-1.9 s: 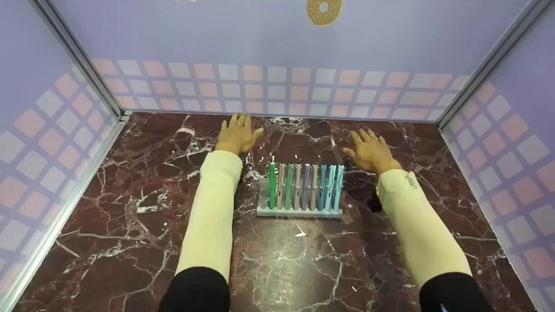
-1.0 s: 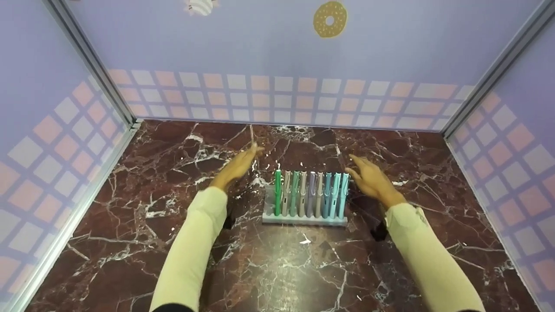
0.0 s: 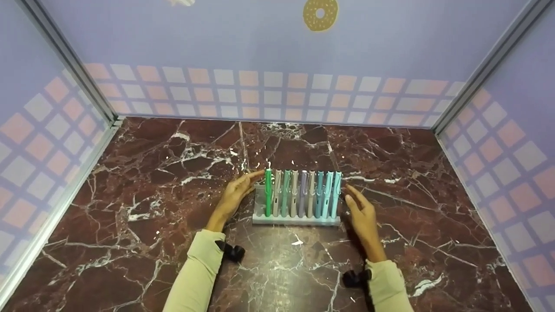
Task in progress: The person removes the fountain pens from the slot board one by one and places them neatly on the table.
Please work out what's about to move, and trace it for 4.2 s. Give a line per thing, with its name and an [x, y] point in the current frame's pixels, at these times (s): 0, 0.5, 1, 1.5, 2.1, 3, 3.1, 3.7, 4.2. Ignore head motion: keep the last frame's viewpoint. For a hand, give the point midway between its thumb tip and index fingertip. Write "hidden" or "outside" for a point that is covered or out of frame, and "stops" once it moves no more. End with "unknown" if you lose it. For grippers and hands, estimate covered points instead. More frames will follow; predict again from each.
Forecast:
left hand: [253, 172] [259, 180] stops
right hand: [344, 186] [337, 194] [334, 197] [333, 197] [333, 196] [334, 196] [335, 196] [342, 195] [339, 199]

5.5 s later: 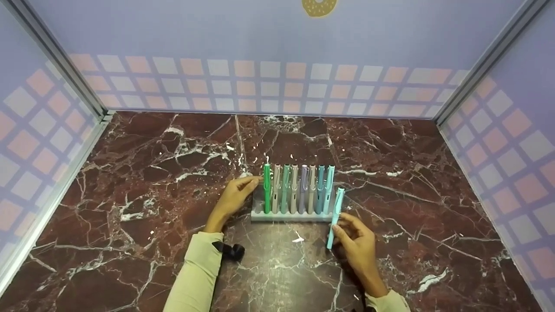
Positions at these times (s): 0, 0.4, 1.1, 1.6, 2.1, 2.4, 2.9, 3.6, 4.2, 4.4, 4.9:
light blue fountain pen: [335, 218] [318, 226] [277, 239] [254, 241] [254, 248] [252, 250] [252, 252] stops
right hand: [332, 218] [314, 225] [273, 238] [252, 241] [251, 247] [251, 249] [248, 249] [246, 251] [254, 241] [265, 234] [305, 212]

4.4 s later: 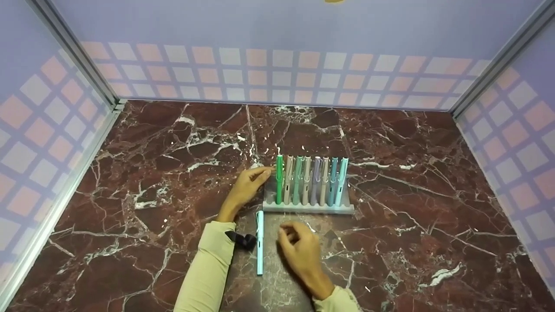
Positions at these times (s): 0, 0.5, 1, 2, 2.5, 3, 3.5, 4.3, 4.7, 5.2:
light blue fountain pen: [341, 182] [341, 182] [341, 182] [341, 181] [340, 180] [347, 180] [369, 180] [379, 198] [373, 205] [363, 214]
right hand: [277, 225] [318, 204] [342, 185] [337, 184] [335, 184] [342, 180] [362, 181] [372, 198] [367, 206] [356, 215]

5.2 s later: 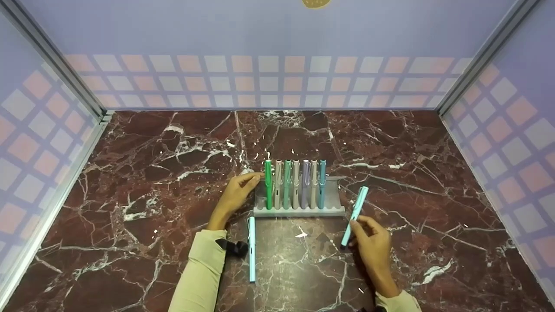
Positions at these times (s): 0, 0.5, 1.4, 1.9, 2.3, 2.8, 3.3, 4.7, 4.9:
light blue fountain pen: [354, 216] [336, 226] [296, 238] [272, 237] [266, 239] [265, 245] [264, 247] stops
right hand: [347, 217] [330, 225] [290, 236] [267, 237] [262, 241] [263, 249] [263, 250] [262, 243] [265, 237]

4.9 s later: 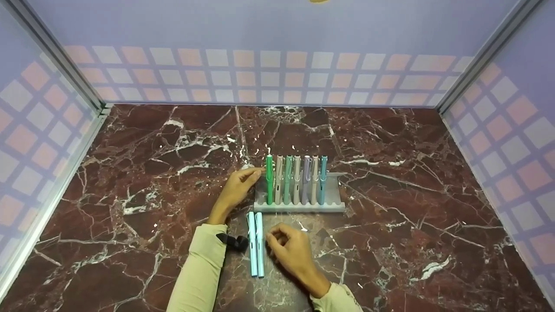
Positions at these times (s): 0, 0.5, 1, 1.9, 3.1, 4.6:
darker blue fountain pen: [323, 180] [323, 180] [323, 180] [323, 180] [323, 180] [367, 179]
right hand: [265, 232] [297, 204] [320, 189] [322, 182] [319, 184] [361, 179]

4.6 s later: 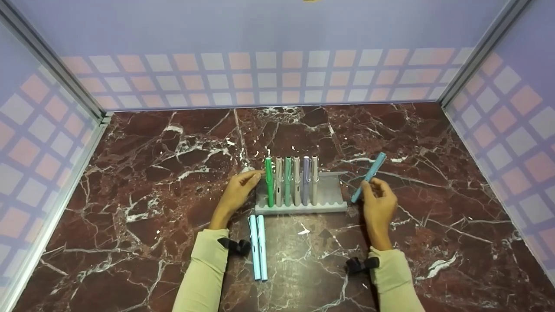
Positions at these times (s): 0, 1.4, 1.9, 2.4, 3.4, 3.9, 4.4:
darker blue fountain pen: [369, 178] [360, 208] [348, 217] [320, 228] [277, 236] [276, 238] [277, 242]
right hand: [362, 177] [355, 206] [343, 215] [316, 226] [274, 235] [273, 238] [275, 242]

